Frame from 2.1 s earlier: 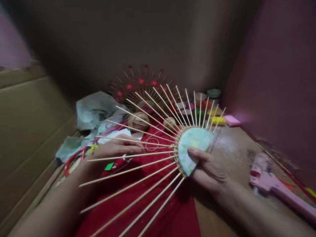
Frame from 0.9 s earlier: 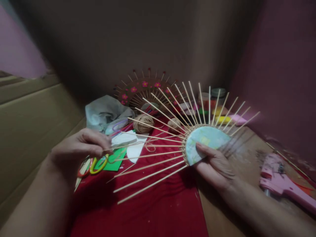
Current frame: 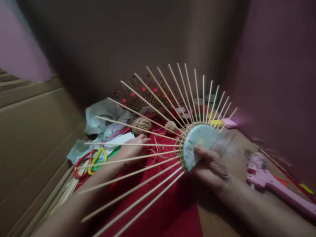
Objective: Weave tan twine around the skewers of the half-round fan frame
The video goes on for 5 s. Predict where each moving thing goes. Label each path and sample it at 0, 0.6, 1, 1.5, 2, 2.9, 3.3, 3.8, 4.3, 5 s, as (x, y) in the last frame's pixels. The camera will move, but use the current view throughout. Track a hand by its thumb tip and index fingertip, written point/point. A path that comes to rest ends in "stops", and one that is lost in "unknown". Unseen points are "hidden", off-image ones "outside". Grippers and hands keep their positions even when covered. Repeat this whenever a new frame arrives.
half-round skewer fan frame: (195, 135) (197, 131) (195, 136) (191, 139) (193, 137) (190, 139) (187, 138) (191, 134) (194, 133) (190, 137)
tan twine strand: (158, 145) (171, 139) (168, 143) (164, 147) (161, 151) (160, 153) (154, 155) (150, 156) (155, 151) (155, 152)
right hand: (194, 148)/(193, 137) (196, 143)/(200, 138) (194, 150)/(196, 148) (191, 152)/(192, 146) (188, 149)/(186, 146) (174, 158)/(175, 153) (173, 152)/(177, 147) (177, 149)/(180, 146) (176, 148)/(178, 144) (176, 151)/(180, 148)

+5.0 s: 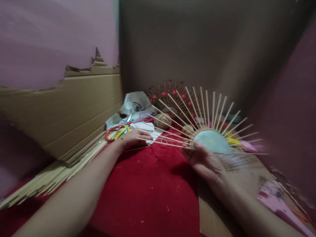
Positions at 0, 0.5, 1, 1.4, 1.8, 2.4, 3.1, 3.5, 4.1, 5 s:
half-round skewer fan frame: (209, 136) (197, 142) (205, 135) (202, 136) (202, 130) (202, 132) (198, 133) (199, 133) (201, 133) (205, 132)
tan twine strand: (171, 143) (170, 145) (169, 146) hidden hidden hidden hidden hidden hidden (163, 139)
right hand: (193, 144)/(197, 143) (177, 164)/(175, 156) (188, 149)/(192, 143) (186, 145)/(189, 142) (183, 138)/(184, 134) (181, 135)/(180, 138) (182, 137)/(178, 139) (181, 139)/(178, 140) (181, 139)/(181, 139) (186, 139)/(187, 139)

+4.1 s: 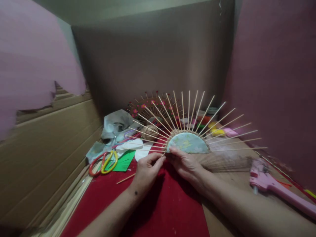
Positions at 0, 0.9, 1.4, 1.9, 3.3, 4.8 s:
half-round skewer fan frame: (186, 137) (189, 135) (185, 136) (179, 138) (184, 139) (179, 140)
left hand: (165, 158)/(167, 159) (133, 146)/(133, 147) (148, 157)/(155, 148) (160, 157)/(162, 157) (135, 154)/(132, 153) (156, 158)/(159, 158)
right hand: (169, 148)/(170, 148) (174, 147)/(175, 146) (173, 149)/(174, 148) (170, 156)/(168, 154) (173, 155)/(175, 150) (172, 158)/(171, 153)

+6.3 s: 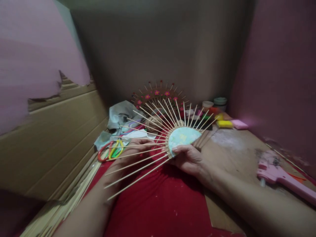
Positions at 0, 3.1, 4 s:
left hand: (155, 147)/(157, 143) (156, 146)/(156, 149) (134, 134)/(131, 135)
right hand: (174, 153)/(170, 144) (176, 157)/(170, 147) (179, 146)/(178, 140)

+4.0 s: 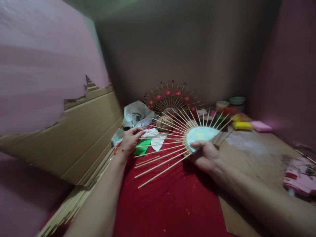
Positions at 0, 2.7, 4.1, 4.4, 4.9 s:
half-round skewer fan frame: (197, 132) (197, 127) (187, 169) (186, 163) (186, 167)
tan twine strand: (163, 137) hidden hidden hidden (189, 149)
left hand: (147, 132)/(144, 133) (172, 129)/(172, 124) (170, 148)/(167, 146) (166, 144)/(165, 142) (171, 147)/(170, 148)
right hand: (191, 146)/(190, 140) (181, 138)/(179, 143) (185, 147)/(183, 148) (190, 148)/(184, 143) (189, 147)/(187, 144)

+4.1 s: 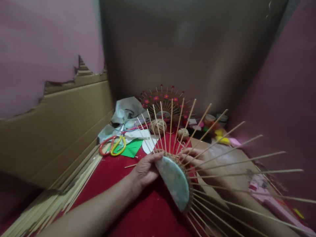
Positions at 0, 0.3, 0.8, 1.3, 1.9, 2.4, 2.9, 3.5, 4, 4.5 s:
half-round skewer fan frame: (180, 178) (178, 171) (178, 175) (178, 176) (177, 180) (178, 181) stops
tan twine strand: hidden hidden (184, 159) (182, 159) (179, 156) (182, 145) (178, 134) (177, 125) (181, 125) (183, 147)
left hand: (165, 155)/(162, 153) (161, 150)/(159, 148) (165, 154)/(164, 154) (169, 147)/(171, 138) (171, 156)/(172, 160) (169, 157)/(168, 161) stops
right hand: (181, 157)/(178, 157) (186, 159)/(180, 153) (185, 157)/(182, 153) (183, 158)/(180, 152) (182, 157)/(180, 152) (190, 137)/(190, 139) (183, 115)/(187, 117) (178, 100)/(182, 100) (192, 106)/(197, 108) (203, 148)/(196, 145)

